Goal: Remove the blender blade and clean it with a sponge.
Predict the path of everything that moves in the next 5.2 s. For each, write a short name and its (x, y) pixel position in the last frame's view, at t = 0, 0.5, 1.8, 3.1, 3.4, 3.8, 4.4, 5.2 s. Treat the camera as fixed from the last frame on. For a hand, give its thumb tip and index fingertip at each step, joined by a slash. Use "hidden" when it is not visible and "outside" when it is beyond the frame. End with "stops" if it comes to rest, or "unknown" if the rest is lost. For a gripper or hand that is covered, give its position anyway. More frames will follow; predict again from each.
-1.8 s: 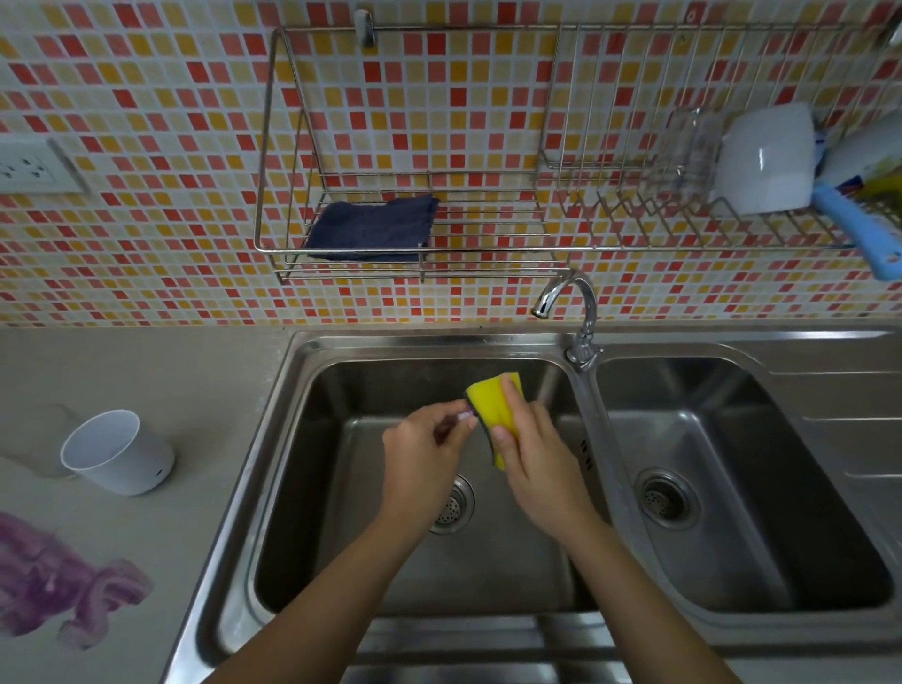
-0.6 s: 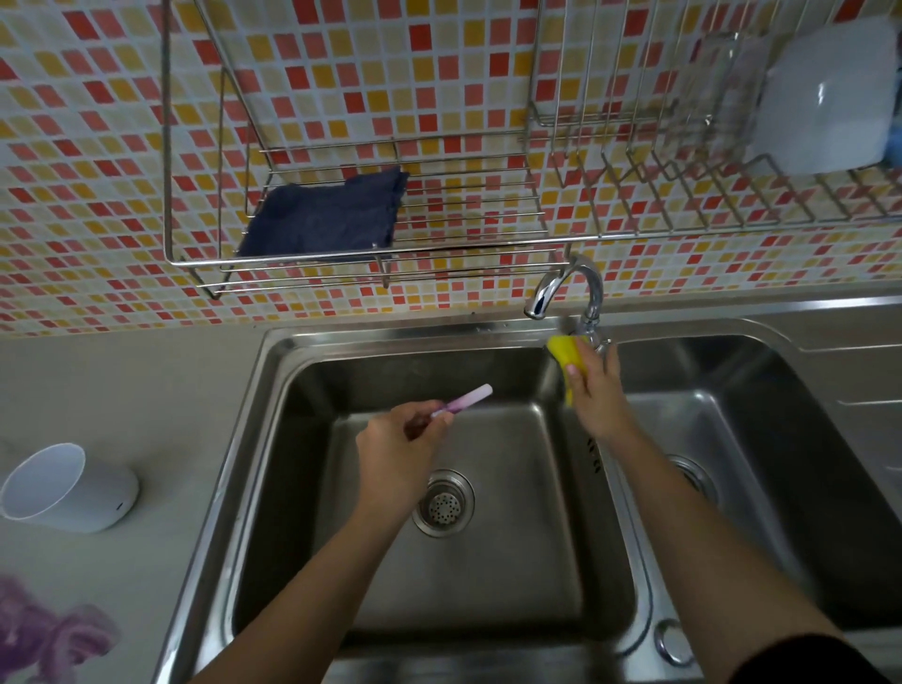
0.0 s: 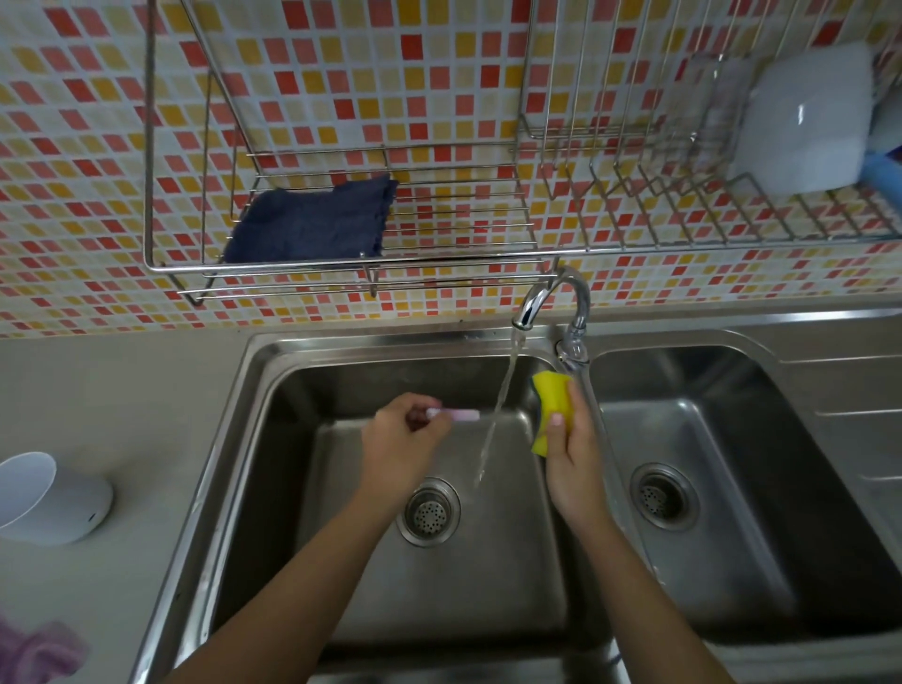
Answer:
yellow sponge: (551, 405) (573, 390) (535, 374) (533, 377) (535, 372) (530, 372) (529, 370) (547, 367)
blender blade with white shaft: (447, 415) (504, 367) (495, 389) (500, 392) (504, 381) (504, 381) (506, 376) (517, 358)
left hand: (445, 412)/(444, 408) (512, 365)/(514, 377) (492, 378)/(506, 390) (512, 396)/(505, 393) (506, 388)/(502, 388) (507, 386)/(505, 388) (507, 382)/(506, 383) (526, 375)/(516, 369)
right hand: (554, 412)/(569, 375) (572, 400)/(586, 362) (535, 390)/(545, 352) (538, 387)/(554, 350) (526, 383)/(541, 347) (526, 381)/(542, 346) (523, 377)/(540, 348) (538, 379)/(565, 343)

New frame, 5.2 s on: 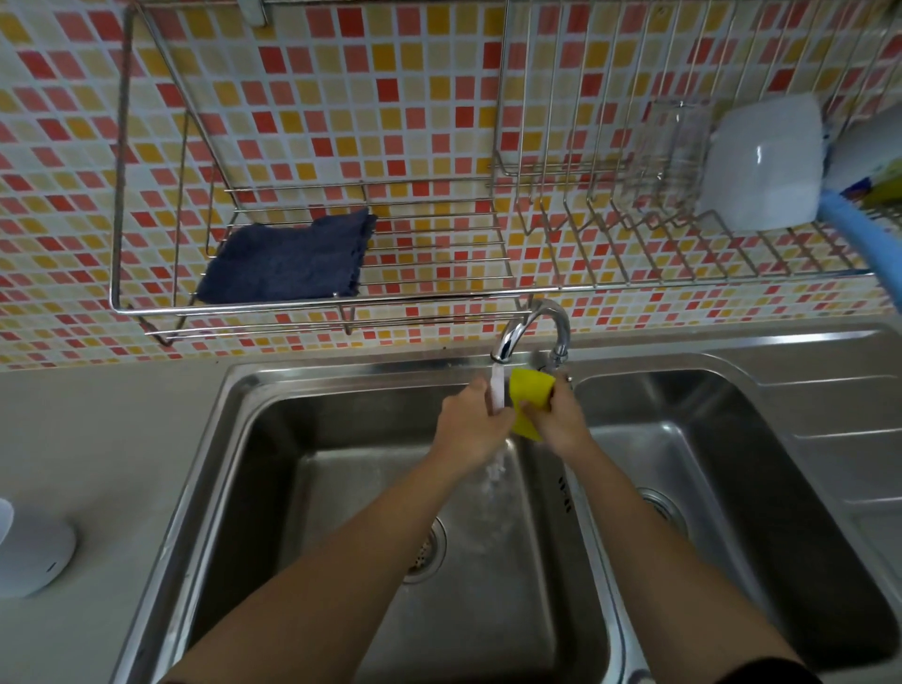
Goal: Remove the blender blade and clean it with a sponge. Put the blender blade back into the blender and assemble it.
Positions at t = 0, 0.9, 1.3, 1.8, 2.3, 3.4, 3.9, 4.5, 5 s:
yellow sponge: (530, 395) (492, 445) (473, 459) (474, 473) (491, 314) (408, 254) stops
blender blade with white shaft: (498, 389) (426, 470) (410, 484) (384, 477) (381, 450) (352, 486) (198, 513) outside outside
left hand: (508, 407)/(497, 401) (428, 501)/(413, 501) (413, 513)/(399, 513) (391, 501)/(388, 485) (383, 451)/(376, 429) (354, 481)/(346, 464) (161, 514)/(162, 504) outside outside
right hand: (521, 408)/(547, 371) (482, 437)/(485, 411) (481, 426)/(477, 455) (487, 430)/(476, 474) (463, 293)/(485, 259) (421, 468)/(419, 473) (280, 563)/(306, 516) outside/(40, 521) outside/(31, 517)

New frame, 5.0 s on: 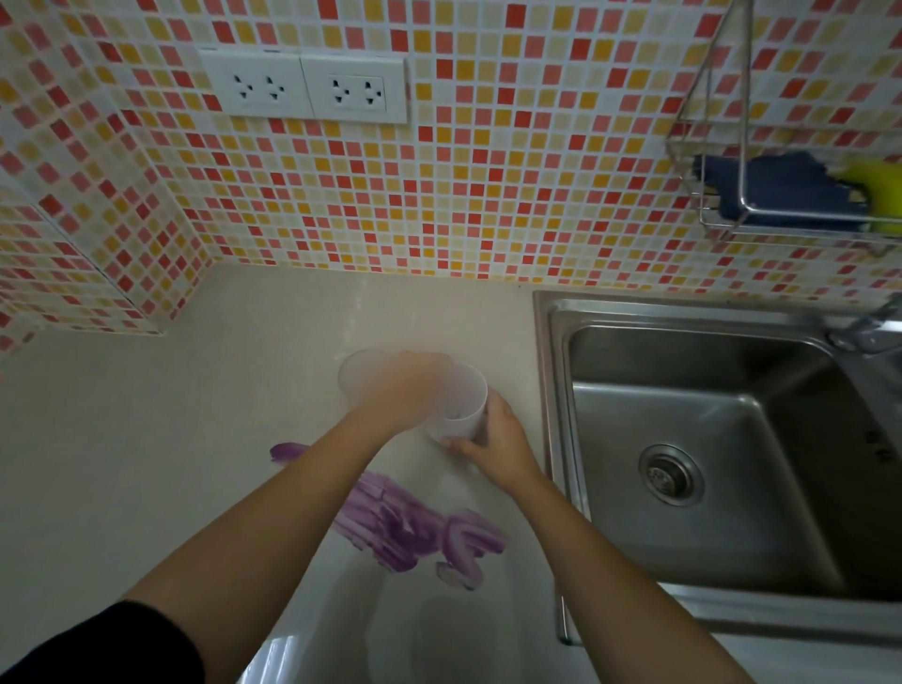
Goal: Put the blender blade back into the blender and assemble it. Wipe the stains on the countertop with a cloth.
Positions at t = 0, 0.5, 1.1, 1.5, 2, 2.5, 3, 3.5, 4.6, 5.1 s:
blender blade with white shaft: (454, 394) (456, 397) (492, 351) hidden hidden hidden hidden hidden hidden hidden
white blender body: (458, 403) (454, 401) (525, 377) (498, 370) (471, 367) (471, 366) (473, 374) (474, 384) stops
clear blender cup: (361, 377) (393, 376) (433, 376) (453, 383) (461, 409) (466, 408) (462, 415) (471, 422) stops
left hand: (449, 386)/(452, 382) (424, 363)/(406, 321) (451, 407)/(414, 349) (479, 415)/(447, 360) (483, 415)/(454, 366) (484, 415)/(456, 368) (459, 432)/(438, 370) (434, 305)/(435, 244) (765, 203)/(746, 194) (784, 166)/(757, 170)
right hand: (437, 438)/(466, 385) (437, 445)/(470, 388) (519, 422)/(546, 358) (503, 399)/(510, 315) (468, 371)/(468, 322) (453, 359)/(487, 319) (456, 370)/(489, 341) (481, 337)/(511, 296) (835, 221)/(808, 207) (858, 171)/(829, 170)

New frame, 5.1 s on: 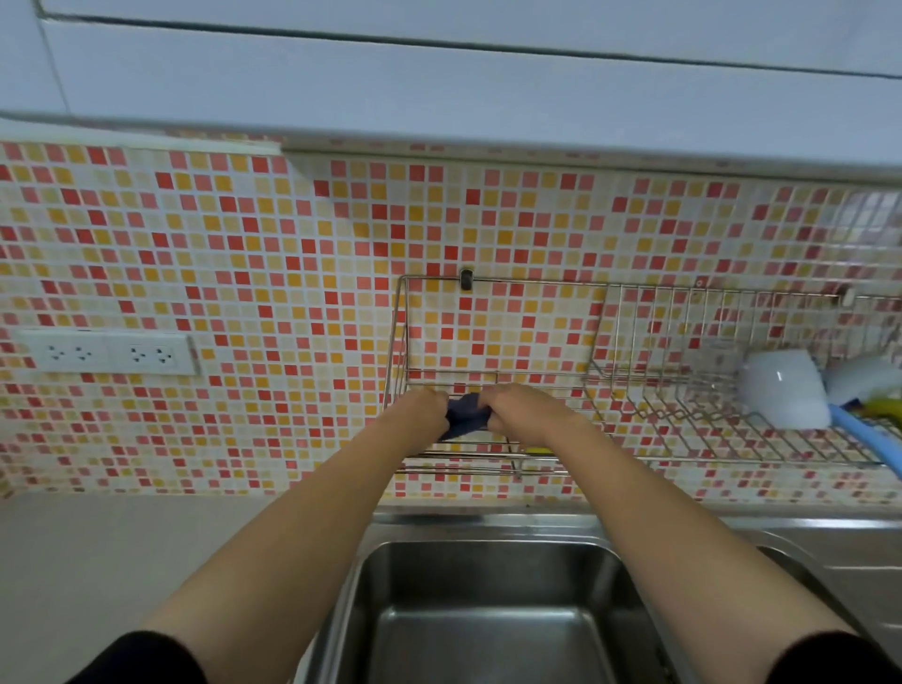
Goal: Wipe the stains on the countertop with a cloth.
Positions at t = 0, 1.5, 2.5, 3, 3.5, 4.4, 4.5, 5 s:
dark blue cloth: (465, 415) outside outside outside outside (91, 662) outside (83, 647)
left hand: (442, 410)/(436, 410) outside outside outside outside (96, 669)/(122, 637) outside/(126, 672) (79, 665)/(107, 637)
right hand: (493, 413)/(485, 410) outside outside outside outside outside outside (163, 683)/(238, 600)

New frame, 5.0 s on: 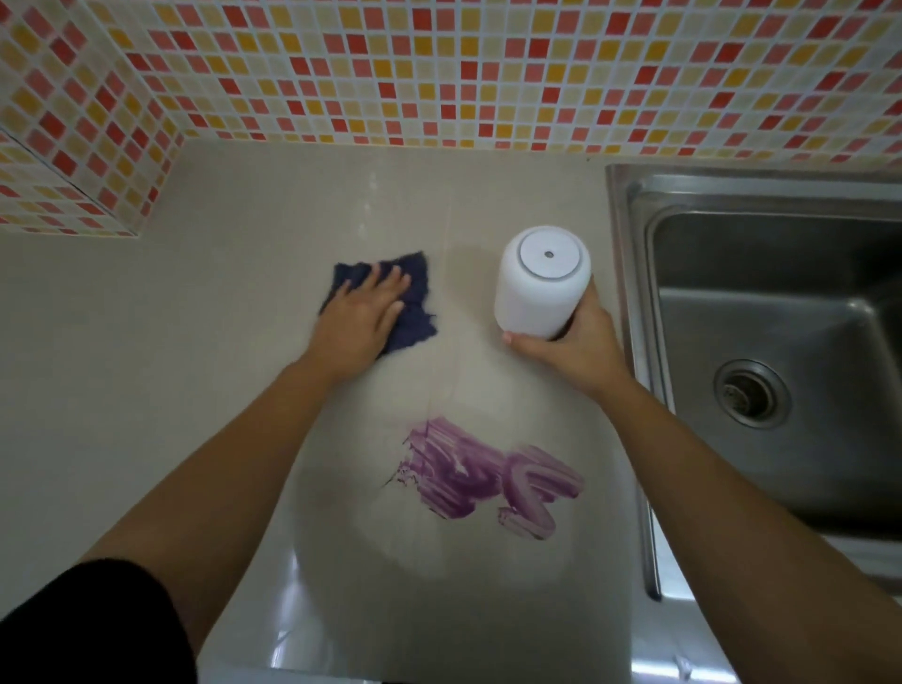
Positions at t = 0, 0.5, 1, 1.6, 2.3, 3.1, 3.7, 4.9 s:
white blender body: (541, 281) (604, 228) (663, 201) (704, 205) (678, 196) (502, 235) stops
clear blender cup: (536, 337) hidden hidden hidden hidden hidden (497, 288) (497, 288)
dark blue cloth: (382, 300) (443, 363) (395, 360) (368, 317) (421, 310) (385, 420) (328, 435) (462, 466)
left hand: (392, 316)/(394, 293) (463, 357)/(468, 343) (419, 343)/(422, 326) (400, 301)/(403, 281) (443, 307)/(448, 286) (402, 429)/(416, 399) (371, 444)/(368, 382) (480, 463)/(461, 425)
right hand: (509, 338)/(558, 263) (555, 289)/(617, 215) (602, 265)/(680, 188) (636, 266)/(724, 185) (616, 262)/(695, 184) (470, 289)/(521, 224) (533, 311)/(586, 253) (641, 524)/(652, 459)

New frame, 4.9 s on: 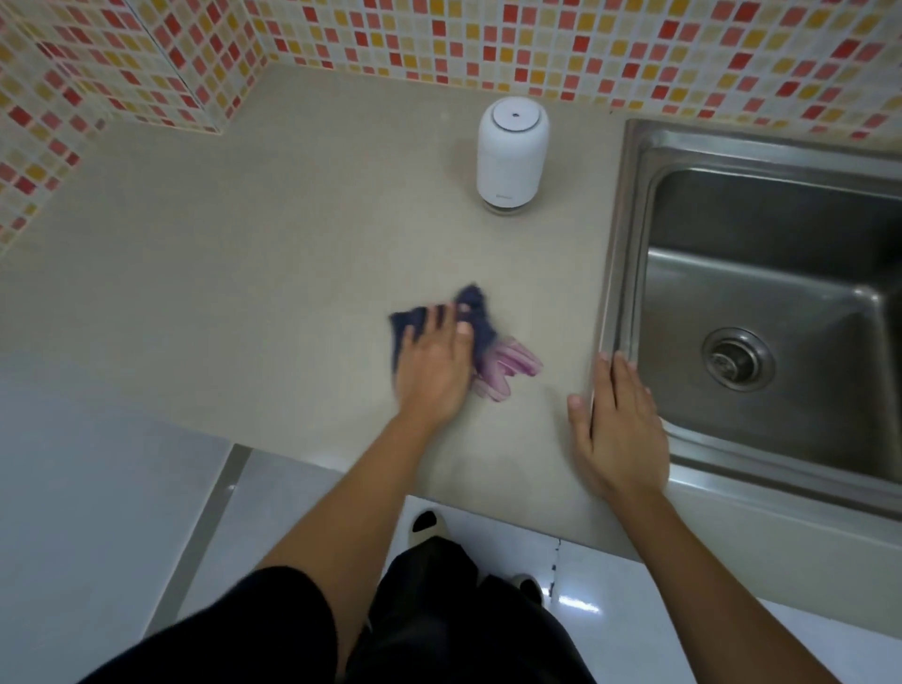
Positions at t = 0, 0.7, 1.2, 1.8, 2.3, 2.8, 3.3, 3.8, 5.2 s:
dark blue cloth: (444, 336) (505, 424) (482, 397) (539, 524) (535, 530) (370, 363) (209, 290) (275, 326) (578, 306)
left hand: (456, 327)/(450, 309) (521, 439)/(520, 403) (512, 407)/(510, 372) (551, 548)/(563, 512) (535, 545)/(539, 503) (388, 366)/(395, 339) (239, 285)/(244, 269) (284, 330)/(299, 313) (614, 307)/(597, 290)
right hand: (579, 394)/(606, 357) (602, 393)/(612, 353) (645, 475)/(649, 418) (738, 504)/(738, 444) (703, 505)/(714, 446) (437, 459)/(465, 391) (388, 433)/(421, 375) (552, 404)/(598, 369) (791, 399)/(825, 351)

